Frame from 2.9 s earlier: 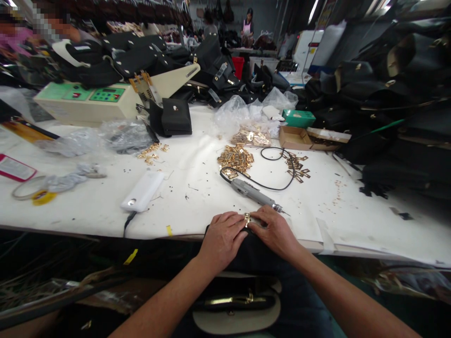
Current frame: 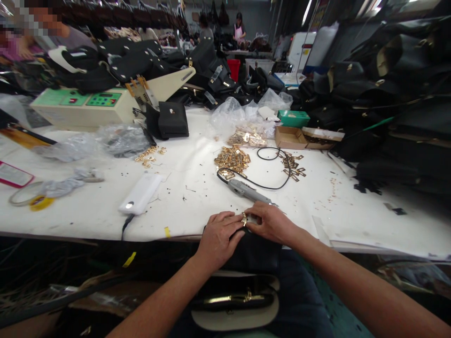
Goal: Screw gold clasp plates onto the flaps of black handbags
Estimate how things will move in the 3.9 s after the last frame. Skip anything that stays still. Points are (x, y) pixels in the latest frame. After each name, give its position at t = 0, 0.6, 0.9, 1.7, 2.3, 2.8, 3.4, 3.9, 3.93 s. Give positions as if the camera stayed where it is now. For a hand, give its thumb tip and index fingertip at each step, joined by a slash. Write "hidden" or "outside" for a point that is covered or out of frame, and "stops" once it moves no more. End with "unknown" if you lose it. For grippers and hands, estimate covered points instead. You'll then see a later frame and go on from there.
black handbag with beige lining: (239, 274) (239, 274) (238, 269) (239, 264) (240, 263) (239, 267) (237, 274) stops
gray electric screwdriver: (250, 192) (250, 192) (253, 194) (333, 173) (319, 172) (322, 171) (272, 191) stops
right hand: (249, 222)/(243, 220) (248, 222)/(244, 221) (254, 206)/(253, 197) (321, 168)/(320, 168) (303, 166)/(303, 176) (310, 158)/(307, 167) (260, 179)/(262, 187) stops

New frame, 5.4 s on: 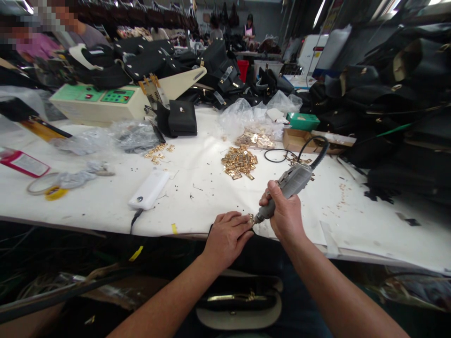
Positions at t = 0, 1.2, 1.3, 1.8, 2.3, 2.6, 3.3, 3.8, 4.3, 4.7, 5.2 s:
black handbag with beige lining: (243, 273) (243, 272) (243, 272) (246, 279) (252, 276) (252, 275) (251, 277) (250, 285) stops
gray electric screwdriver: (284, 192) (255, 183) (252, 183) (251, 186) (322, 179) (346, 185) (332, 184) (277, 194) stops
right hand: (270, 182)/(270, 187) (239, 186)/(245, 194) (238, 187)/(244, 195) (231, 191)/(243, 197) (298, 171)/(294, 184) (324, 174)/(323, 185) (315, 173)/(313, 184) (260, 186)/(262, 196) stops

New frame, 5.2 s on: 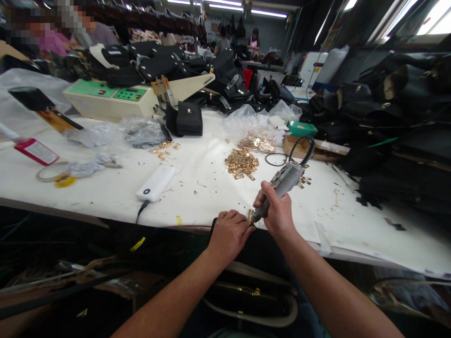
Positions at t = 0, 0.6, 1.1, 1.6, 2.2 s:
gray electric screwdriver: (278, 191) (282, 185) (270, 187) (258, 185) (259, 188)
right hand: (263, 182)/(263, 194) (265, 178)/(266, 189) (252, 183)/(254, 195) (241, 186)/(246, 195) (244, 192)/(249, 202)

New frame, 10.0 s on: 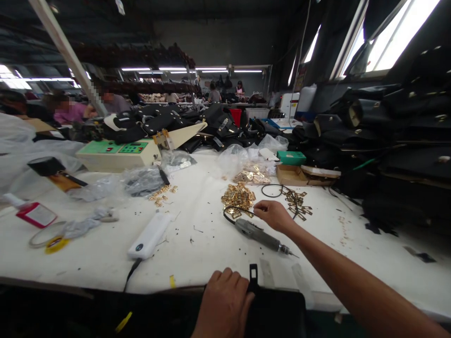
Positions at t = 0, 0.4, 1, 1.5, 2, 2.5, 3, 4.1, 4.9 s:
black handbag with beige lining: (257, 319) (255, 306) (256, 319) outside outside outside outside outside outside
gold clasp plate: hidden (248, 208) (252, 213) (257, 244) (250, 261) stops
left hand: (245, 295)/(248, 296) (248, 279)/(246, 282) (249, 278)/(247, 280) (249, 274)/(253, 274) (248, 269)/(250, 261) (251, 269)/(256, 265) (248, 263)/(252, 263) (251, 277)/(255, 278) (252, 276)/(253, 276)
right hand: (256, 211)/(254, 214) (248, 206)/(247, 209) (252, 206)/(252, 213) (261, 246)/(257, 237) (253, 261)/(247, 259) (254, 264)/(247, 262) (252, 258)/(246, 251) (257, 256)/(252, 252) (258, 264)/(251, 258)

